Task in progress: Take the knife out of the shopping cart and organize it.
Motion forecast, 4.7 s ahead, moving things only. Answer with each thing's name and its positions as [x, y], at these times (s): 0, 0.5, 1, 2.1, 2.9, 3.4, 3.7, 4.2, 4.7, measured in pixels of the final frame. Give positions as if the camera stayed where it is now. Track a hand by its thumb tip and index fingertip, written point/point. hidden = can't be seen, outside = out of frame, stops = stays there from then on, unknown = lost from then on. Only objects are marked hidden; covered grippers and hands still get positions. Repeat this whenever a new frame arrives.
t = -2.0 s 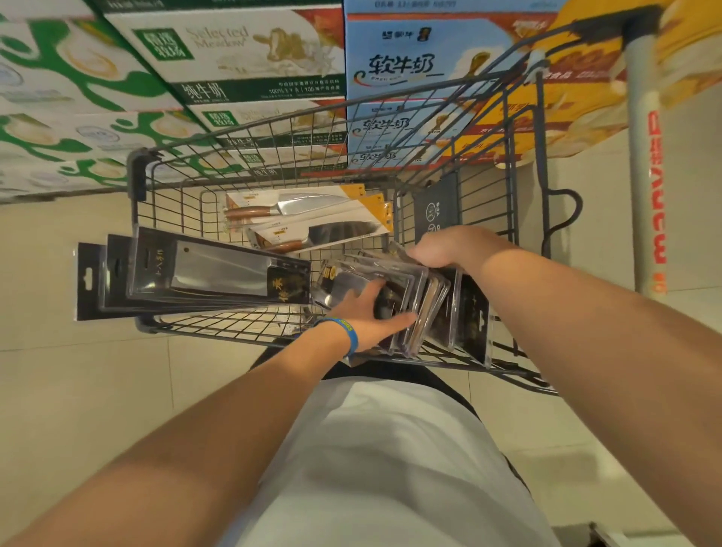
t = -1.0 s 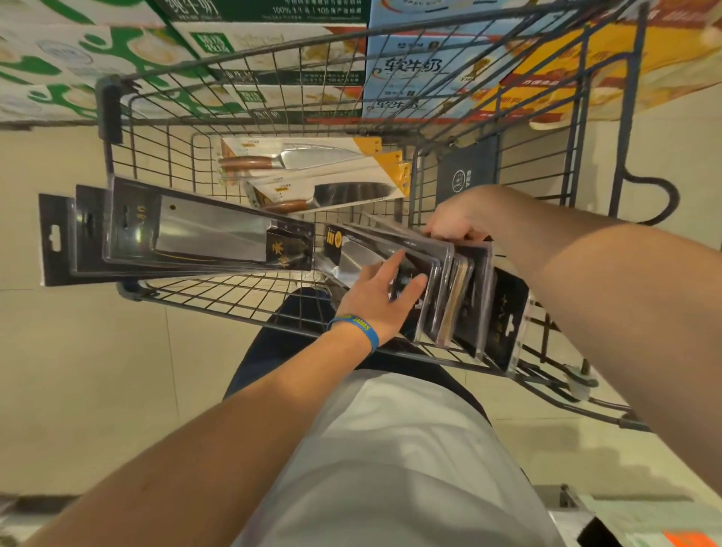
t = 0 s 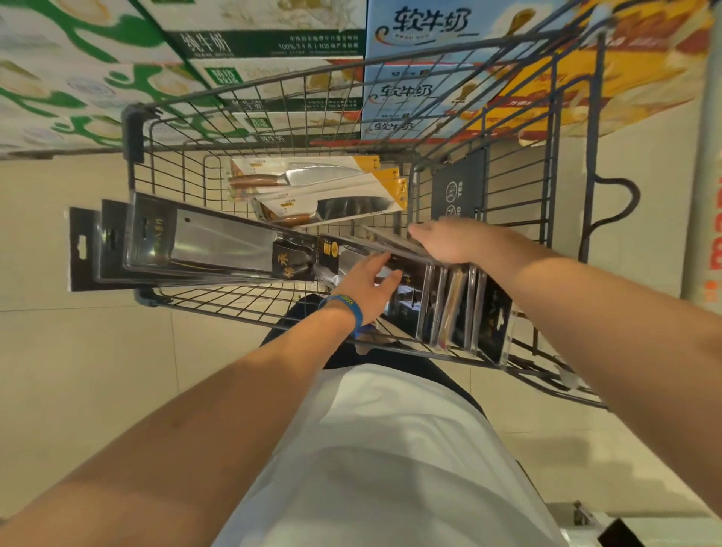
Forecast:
wood-handled knife in white and yellow pack: hidden hidden hidden [317, 169] [324, 162] [322, 168] [320, 165] [327, 116] [252, 10]
wood-handled knife in white and yellow pack: [329, 203] [329, 203] [329, 203] [329, 203] [334, 185] [335, 183] [333, 180] [347, 133] [313, 42]
stack of cleavers in black packs: [412, 288] [406, 291] [410, 276] [428, 230] [404, 227] [405, 235] [406, 232] [410, 227] [370, 218]
left hand: [398, 271]/[390, 251] [364, 272]/[360, 255] [298, 286]/[285, 304] [301, 188]/[293, 185] [319, 192]/[308, 162] [309, 181]/[313, 172] [315, 176]/[314, 161] [304, 145]/[299, 129] [259, 119]/[224, 105]
right hand: [419, 239]/[418, 233] [391, 209]/[404, 233] [369, 324]/[338, 313] [369, 217]/[390, 208] [320, 184]/[337, 189] [347, 234]/[365, 203] [338, 214]/[364, 187] [330, 181]/[367, 176] [246, 118]/[287, 137]

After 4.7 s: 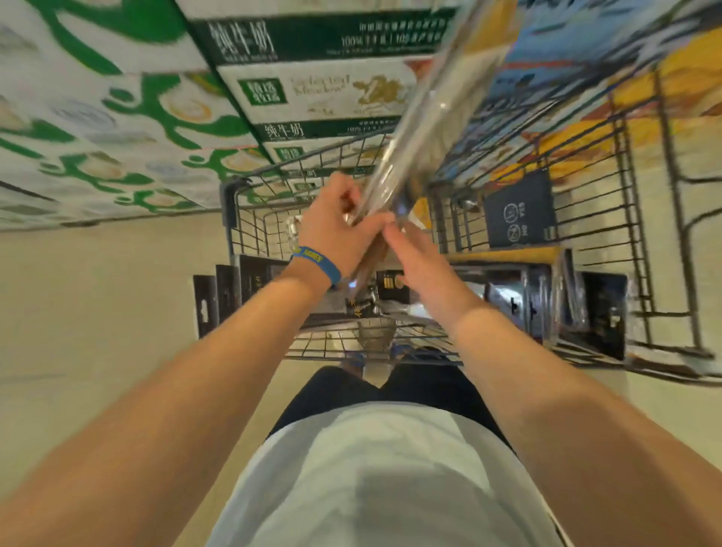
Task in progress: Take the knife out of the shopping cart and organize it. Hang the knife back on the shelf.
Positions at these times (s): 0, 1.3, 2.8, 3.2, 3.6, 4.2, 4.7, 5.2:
wood-handled knife in white and yellow pack: [426, 144] outside hidden hidden hidden hidden hidden hidden

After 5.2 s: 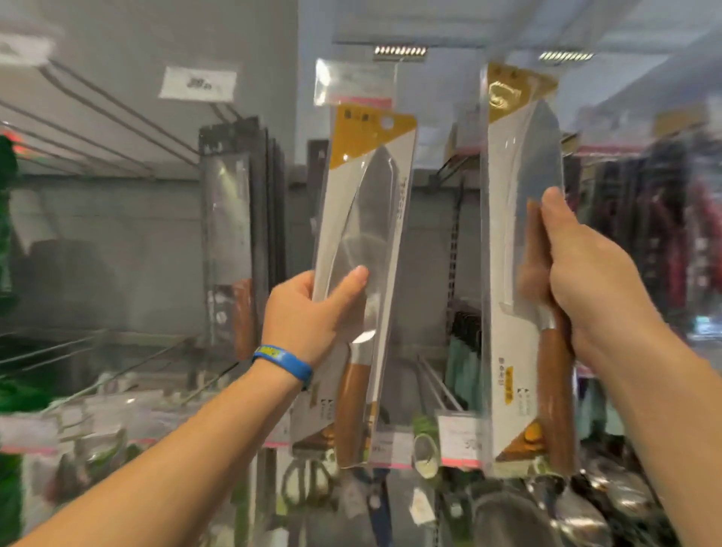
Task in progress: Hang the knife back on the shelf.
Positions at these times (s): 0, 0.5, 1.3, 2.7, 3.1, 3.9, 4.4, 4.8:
wood-handled knife in white and yellow pack: [355, 288] [412, 299] [487, 256] [467, 256] [459, 251] [482, 252] [490, 251] [497, 243]
wood-handled knife in white and yellow pack: [526, 271] [585, 322] [640, 221] [600, 228] [604, 237] [600, 238] [596, 244] [600, 245]
hinged plastic price tag holder: [609, 130] [609, 130] [523, 61] [500, 75] [504, 74] [505, 68] [513, 69] [515, 69]
left hand: [359, 271]/[347, 301] [394, 261]/[373, 309] [463, 233]/[430, 265] [456, 240]/[425, 272] [429, 228]/[413, 269] [464, 231]/[427, 272] [462, 228]/[430, 273] [458, 225]/[438, 272]
right hand: [551, 188]/[521, 240] [550, 250]/[588, 287] [623, 123]/[634, 167] [594, 136]/[585, 178] [600, 141]/[590, 180] [596, 140]/[586, 183] [596, 149]/[588, 193] [599, 153]/[593, 198]

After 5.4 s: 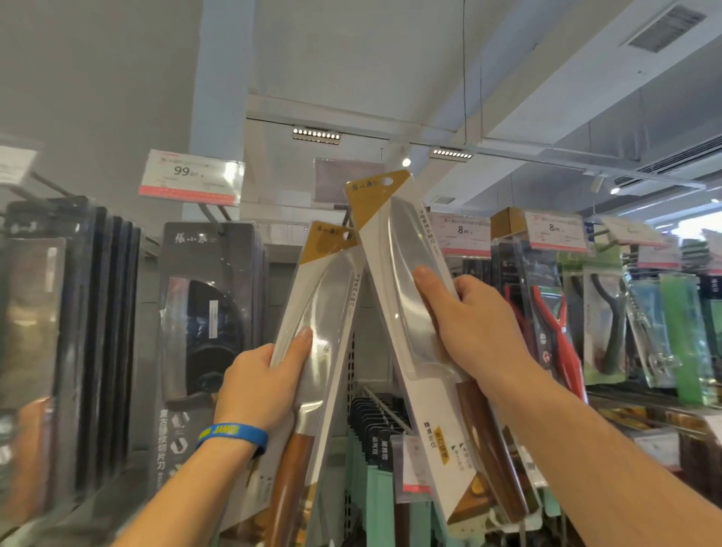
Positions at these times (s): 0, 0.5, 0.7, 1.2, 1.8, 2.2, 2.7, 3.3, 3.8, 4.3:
wood-handled knife in white and yellow pack: [434, 352] [410, 381] [409, 380] [370, 397] [330, 392] [339, 388] [338, 385] [361, 383] [354, 375] [355, 374]
hinged plastic price tag holder: [344, 183] [346, 180] [348, 182] [358, 188] stops
left hand: [309, 327]/[282, 381] [322, 335]/[301, 371] [335, 231]/[293, 199] [357, 184]/[350, 167] [344, 185]/[342, 170] [347, 181]/[345, 167] stops
right hand: [423, 265]/[431, 302] [414, 284]/[420, 327] [411, 290]/[416, 334] [376, 318]/[388, 360] [349, 318]/[356, 356] [354, 322]/[365, 364] [350, 315]/[357, 355] [369, 307]/[374, 345] [355, 314]/[371, 341] [368, 311]/[372, 348]

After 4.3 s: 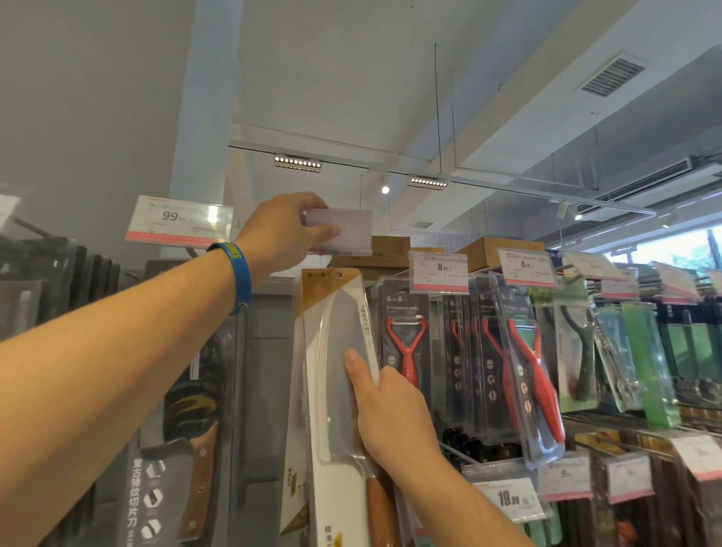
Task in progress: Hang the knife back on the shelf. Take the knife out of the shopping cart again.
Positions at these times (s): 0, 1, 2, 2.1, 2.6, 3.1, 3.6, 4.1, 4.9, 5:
wood-handled knife in white and yellow pack: [344, 417] [330, 423] [276, 398] [276, 398] hidden hidden hidden hidden hidden hidden
hinged plastic price tag holder: [338, 231] [340, 236] [321, 273] [321, 273] hidden hidden hidden hidden hidden hidden
left hand: [334, 222]/[328, 210] [336, 226]/[329, 219] [329, 329]/[337, 335] [362, 375]/[372, 383] outside unknown
right hand: [355, 350]/[358, 386] [334, 343]/[332, 390] [372, 374]/[392, 417] [416, 417]/[427, 469] unknown

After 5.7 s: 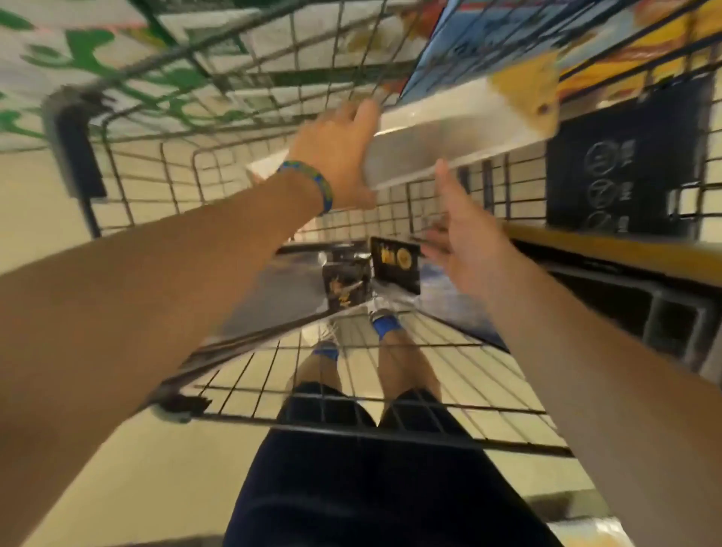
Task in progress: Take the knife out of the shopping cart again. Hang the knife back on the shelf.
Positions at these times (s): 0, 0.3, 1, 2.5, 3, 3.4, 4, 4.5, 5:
wood-handled knife in white and yellow pack: [412, 138] [468, 121] [503, 108] hidden hidden hidden hidden hidden hidden
left hand: [375, 205]/[370, 122] [415, 223]/[400, 114] [366, 54]/[345, 139] unknown
right hand: [429, 159]/[421, 188] [407, 132]/[401, 123] [478, 95]/[458, 59] unknown

